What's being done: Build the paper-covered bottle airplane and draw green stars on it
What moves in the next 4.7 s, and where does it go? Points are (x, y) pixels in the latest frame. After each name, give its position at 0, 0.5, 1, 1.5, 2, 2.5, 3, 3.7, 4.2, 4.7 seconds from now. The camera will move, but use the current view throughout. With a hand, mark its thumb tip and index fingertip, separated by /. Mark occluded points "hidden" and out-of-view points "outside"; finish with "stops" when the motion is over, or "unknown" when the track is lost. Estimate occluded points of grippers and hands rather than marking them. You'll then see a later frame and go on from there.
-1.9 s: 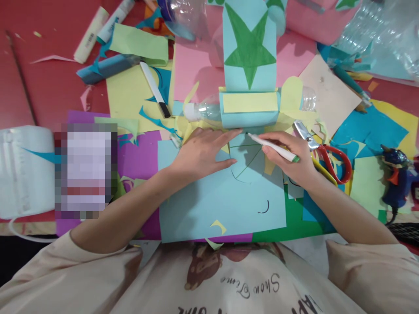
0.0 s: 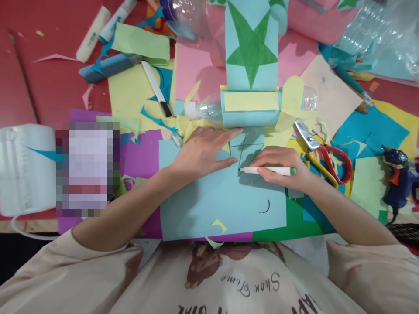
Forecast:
white marker with green tip: (268, 171) (266, 176) (278, 145) (275, 146) (276, 145) (277, 144) (276, 146) (284, 155) (291, 164) (298, 155)
right hand: (257, 172)/(254, 175) (255, 179)/(251, 181) (270, 145)/(263, 139) (265, 147)/(258, 140) (267, 146)/(261, 138) (269, 145)/(262, 137) (267, 146)/(261, 141) (277, 149)/(276, 161) (278, 154)/(289, 171) (294, 142)/(282, 156)

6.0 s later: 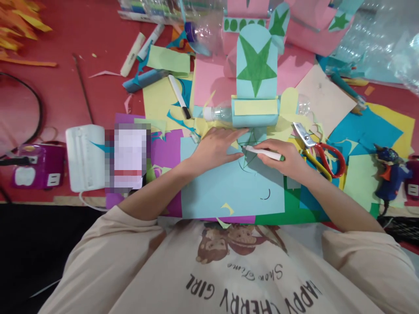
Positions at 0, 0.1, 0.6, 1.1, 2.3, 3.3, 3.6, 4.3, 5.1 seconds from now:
white marker with green tip: (265, 153) (267, 154) (280, 159) (288, 161) (275, 154) (273, 155) (272, 152) (271, 154) (269, 160)
right hand: (259, 156)/(253, 152) (261, 157)/(255, 154) (272, 162)/(271, 164) (279, 165)/(277, 167) (263, 152)/(259, 148) (256, 156)/(254, 152) (255, 149)/(258, 152) (253, 153)/(257, 156) (252, 160)/(256, 163)

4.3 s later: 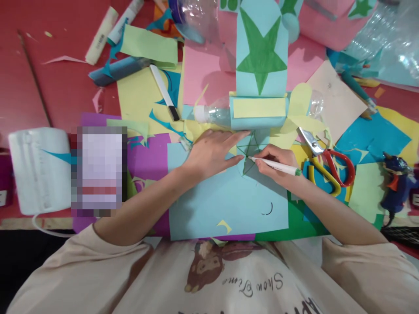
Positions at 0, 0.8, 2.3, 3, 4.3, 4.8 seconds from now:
right hand: (254, 162)/(259, 165) (254, 171)/(258, 175) (256, 162)/(260, 164) (254, 171)/(261, 177) (256, 169)/(261, 176) (260, 162)/(263, 168)

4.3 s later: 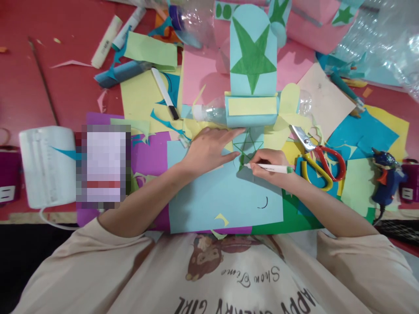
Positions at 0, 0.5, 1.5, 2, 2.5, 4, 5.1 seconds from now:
white marker with green tip: (268, 167) (275, 160) (270, 165) (272, 165) (272, 160) (273, 158) (275, 153)
right hand: (251, 165)/(256, 171) (254, 157)/(257, 163) (250, 165)/(255, 167) (250, 167)/(256, 169) (251, 158)/(254, 160) (251, 156)/(253, 159) (255, 145)/(256, 155)

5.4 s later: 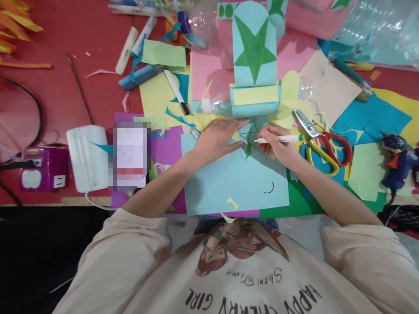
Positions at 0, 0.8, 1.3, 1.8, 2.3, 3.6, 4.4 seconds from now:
left hand: (242, 142)/(245, 122) (246, 132)/(246, 131) stops
right hand: (261, 131)/(261, 141) (258, 142)/(262, 146) (258, 140)/(264, 148) (257, 145)/(264, 151) (260, 140)/(263, 146) (259, 144)/(263, 151) (261, 142)/(263, 147)

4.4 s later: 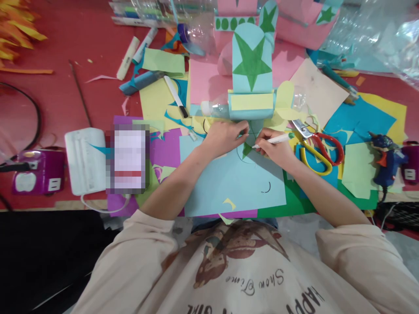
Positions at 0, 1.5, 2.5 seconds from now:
left hand: (245, 133)/(243, 134) (244, 134)/(243, 134) (237, 137)/(242, 134)

